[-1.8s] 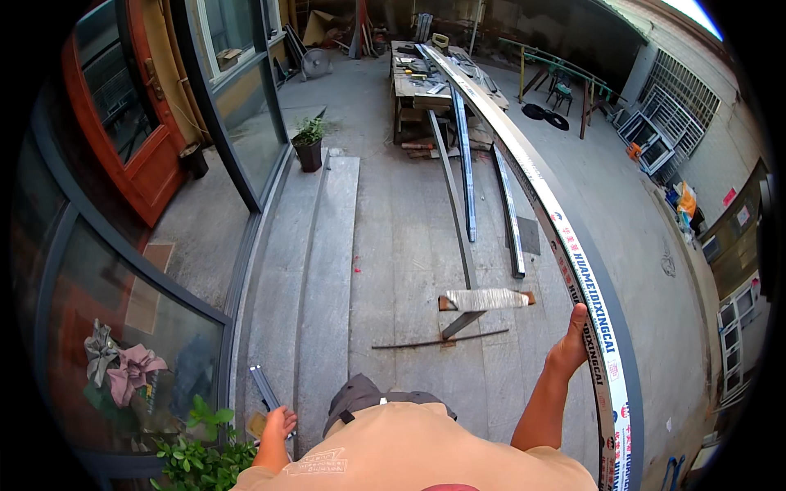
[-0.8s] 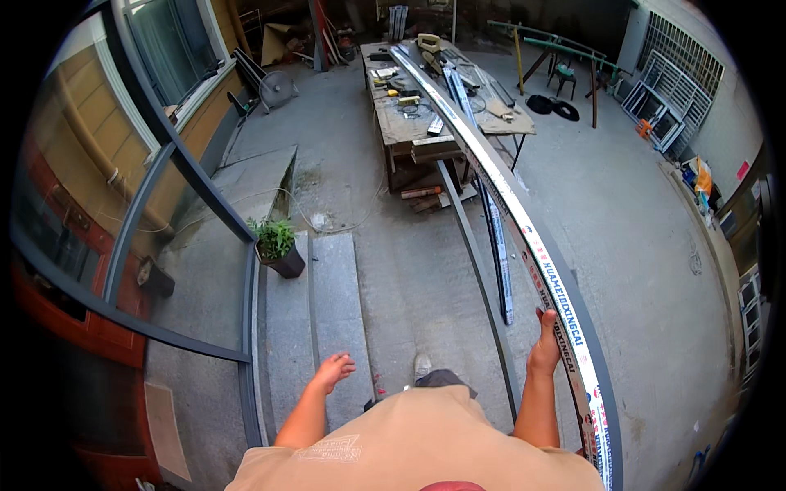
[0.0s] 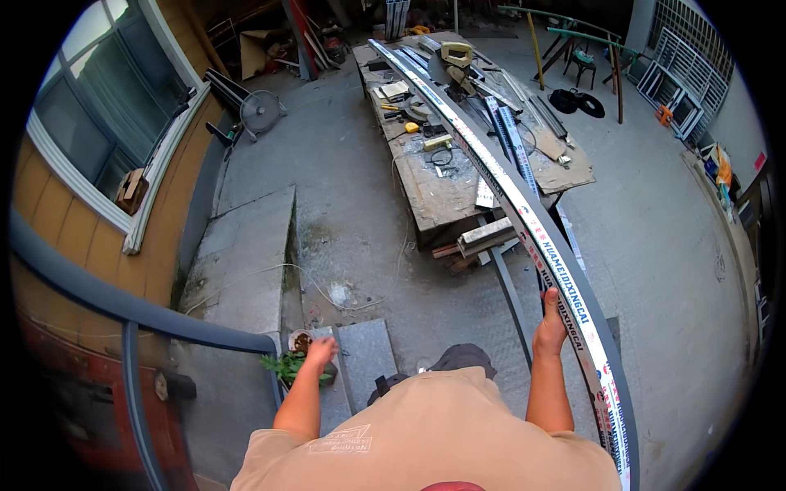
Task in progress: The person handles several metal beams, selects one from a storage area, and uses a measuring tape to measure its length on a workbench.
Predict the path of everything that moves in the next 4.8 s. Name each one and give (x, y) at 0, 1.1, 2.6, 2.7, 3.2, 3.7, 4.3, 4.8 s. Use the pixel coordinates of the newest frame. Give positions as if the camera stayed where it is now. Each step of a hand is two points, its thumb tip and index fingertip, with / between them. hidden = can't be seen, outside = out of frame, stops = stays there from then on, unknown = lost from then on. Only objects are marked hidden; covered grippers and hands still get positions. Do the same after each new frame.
long grey metal beam with white printed film: (562, 273) (423, 117) (422, 105) (417, 101) (427, 100) (417, 104) (429, 101) (427, 100)
left hand: (333, 341)/(336, 341) (273, 213)/(275, 216) (385, 82)/(401, 74) (391, 84)/(406, 75) (404, 87)/(418, 79) (396, 95)/(409, 88) (411, 93)/(421, 84) (409, 91)/(416, 85)
right hand: (553, 290)/(559, 280) (413, 115)/(421, 117) (413, 110)/(412, 110) (419, 112)/(417, 114) (417, 116)/(415, 126) (404, 144)/(419, 148) stops

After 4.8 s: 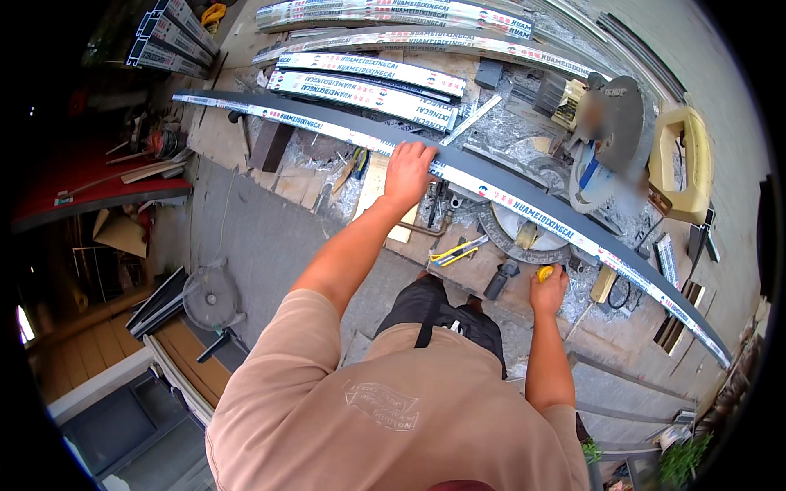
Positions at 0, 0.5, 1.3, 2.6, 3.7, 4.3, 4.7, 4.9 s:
yellow tape measure: (545, 274) (542, 281) (519, 311) (515, 319) (573, 350) (588, 354) (534, 313) (569, 291)
short metal profile with white printed film: (365, 99) (365, 99) (381, 75) (378, 64) stops
left hand: (433, 178)/(436, 154) (411, 135)/(395, 116) (371, 75)/(357, 76) (511, 309)/(515, 296) (408, 266)/(423, 258) (277, 186)/(286, 182) (366, 191)/(375, 188) (315, 157)/(328, 158)
right hand: (535, 279)/(555, 265) (534, 285)/(553, 274) (513, 317)/(530, 303) (516, 315)/(516, 303) (562, 346)/(570, 342) (569, 348)/(577, 346) (534, 302)/(548, 308) (562, 290)/(572, 295)

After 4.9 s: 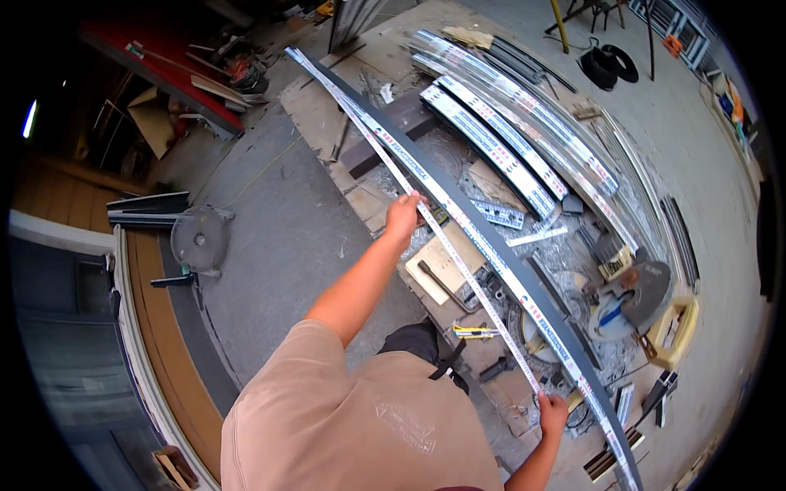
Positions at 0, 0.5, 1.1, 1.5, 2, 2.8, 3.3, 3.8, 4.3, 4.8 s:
yellow tape measure: (548, 398) (547, 356) (526, 321) (532, 323) (566, 341) hidden hidden hidden hidden hidden
left hand: (416, 194)/(424, 201) (403, 151)/(404, 152) (409, 162)/(401, 155) (413, 174)/(402, 164) (443, 219)/(439, 204) (512, 300)/(531, 289) (479, 254)/(498, 244) (427, 187)/(442, 179) (481, 258)/(500, 242) (513, 296)/(529, 284)
right hand: (541, 396)/(545, 403) (541, 352)/(545, 359) (518, 315)/(524, 322) (523, 316)/(532, 323) (556, 335)/(568, 342) (565, 359)/(581, 367) (544, 336)/(560, 340) (550, 344)/(564, 345) (570, 366)/(586, 372) (574, 376)/(591, 383)

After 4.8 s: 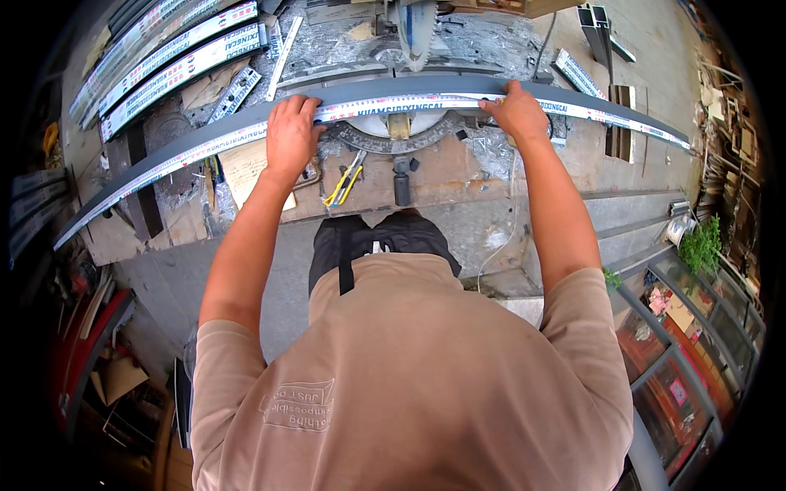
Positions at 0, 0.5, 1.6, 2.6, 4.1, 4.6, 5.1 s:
yellow utility knife: (345, 179) (345, 179) (363, 170) (361, 156) (376, 162) (339, 172) (356, 166)
left hand: (320, 128)/(317, 103) (317, 157)/(310, 131) (358, 179)/(351, 168) (369, 136)/(373, 132) (382, 128)/(385, 135) (374, 157)/(364, 150) (362, 170)/(352, 156)

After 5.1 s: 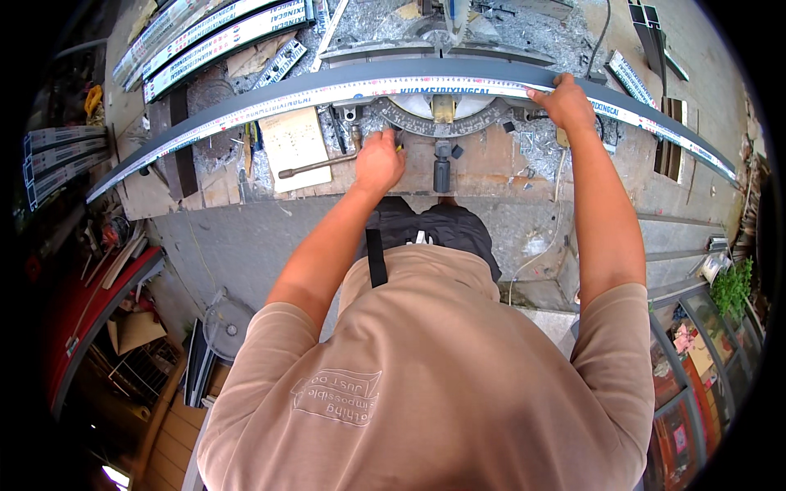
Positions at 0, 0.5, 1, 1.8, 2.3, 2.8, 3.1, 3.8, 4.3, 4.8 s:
yellow tape measure: (553, 91) hidden hidden (549, 87) (529, 117) (604, 130) (604, 131) (652, 210) (641, 186) (644, 252)
yellow utility knife: (395, 147) (377, 163) stops
left hand: (402, 151)/(392, 136) (421, 136)/(421, 109) (421, 134)/(419, 125) (418, 138)/(420, 126) (414, 133)/(412, 119) (410, 133)/(415, 111) (418, 141)/(423, 107) (431, 137)/(427, 123) (428, 141)/(431, 109) (428, 139)/(428, 110)
right hand: (531, 93)/(561, 84) (529, 92)/(560, 85) (528, 91)/(560, 84) (524, 95)/(546, 82) (517, 127)/(529, 123) (563, 163)/(577, 158) (571, 163)/(583, 156) (638, 212)/(645, 213) (629, 187)/(635, 188) (640, 230)/(636, 235)

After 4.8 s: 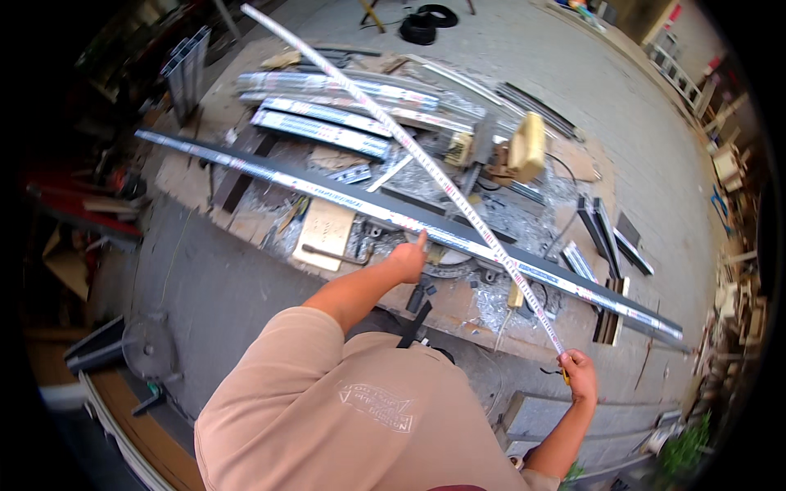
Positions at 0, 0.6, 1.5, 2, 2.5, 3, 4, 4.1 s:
yellow tape measure: (566, 373) (526, 361) (573, 336) (566, 335) (538, 310) (425, 237) (384, 221) (386, 222)
left hand: (415, 272)/(422, 254) (401, 264)/(408, 251) (398, 263)/(403, 249) (398, 261)/(404, 248) (403, 265)/(408, 254) (400, 268)/(408, 256) (409, 270)/(414, 259) (412, 269)/(416, 258)
right hand: (562, 355)/(559, 362) (549, 344)/(542, 340) (588, 335)/(587, 331) (581, 334)/(579, 330) (550, 309)/(545, 302) (440, 235)/(430, 228) (399, 218)/(387, 212) (401, 218)/(388, 212)

